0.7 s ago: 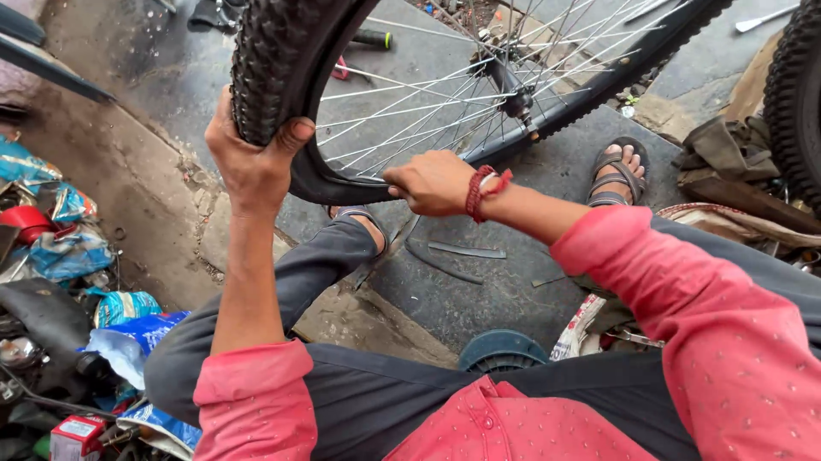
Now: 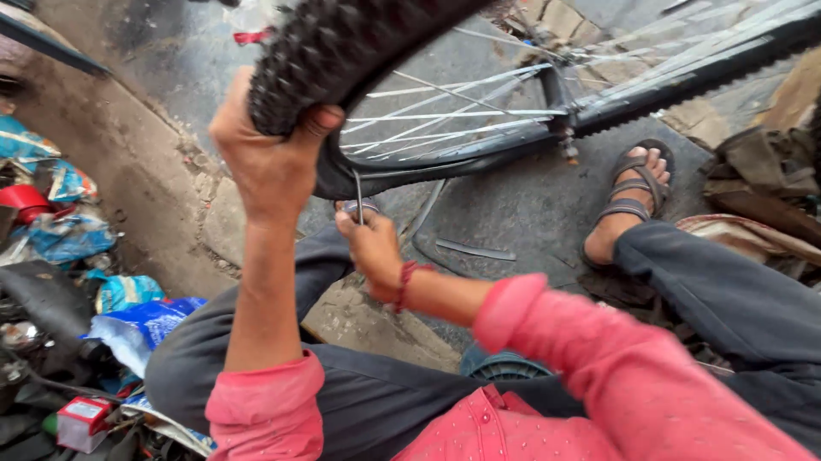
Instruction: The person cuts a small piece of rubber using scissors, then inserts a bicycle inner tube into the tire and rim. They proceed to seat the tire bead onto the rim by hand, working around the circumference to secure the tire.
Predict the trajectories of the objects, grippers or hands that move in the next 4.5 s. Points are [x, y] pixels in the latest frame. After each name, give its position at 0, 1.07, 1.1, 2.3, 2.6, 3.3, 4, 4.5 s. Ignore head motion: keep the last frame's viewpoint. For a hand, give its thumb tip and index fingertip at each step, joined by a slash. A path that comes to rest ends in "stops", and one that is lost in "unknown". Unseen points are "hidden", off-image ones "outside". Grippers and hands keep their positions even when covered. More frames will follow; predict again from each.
spoked bicycle wheel with knobby black tire: [545, 87] [529, 73] [527, 79] [468, 69] [491, 69] [512, 84] [516, 55] [537, 71]
metal tire lever: [359, 205] [420, 188] [415, 192] [313, 184] [327, 176] [360, 159] [330, 167] [360, 169]
left hand: [345, 108]/[306, 96] [345, 136]/[285, 105] [351, 130]/[285, 98] [299, 40]/[239, 16] [351, 30]/outside [315, 117]/[208, 2] [330, 63]/[283, 28] [359, 81]/[296, 54]
right hand: [342, 212]/[337, 211] [406, 184]/[409, 180] [403, 189]/[406, 183] [304, 199]/[314, 209] [222, 187]/[211, 198] [380, 179]/[379, 166] [321, 184]/[323, 193] [280, 193]/[289, 198]

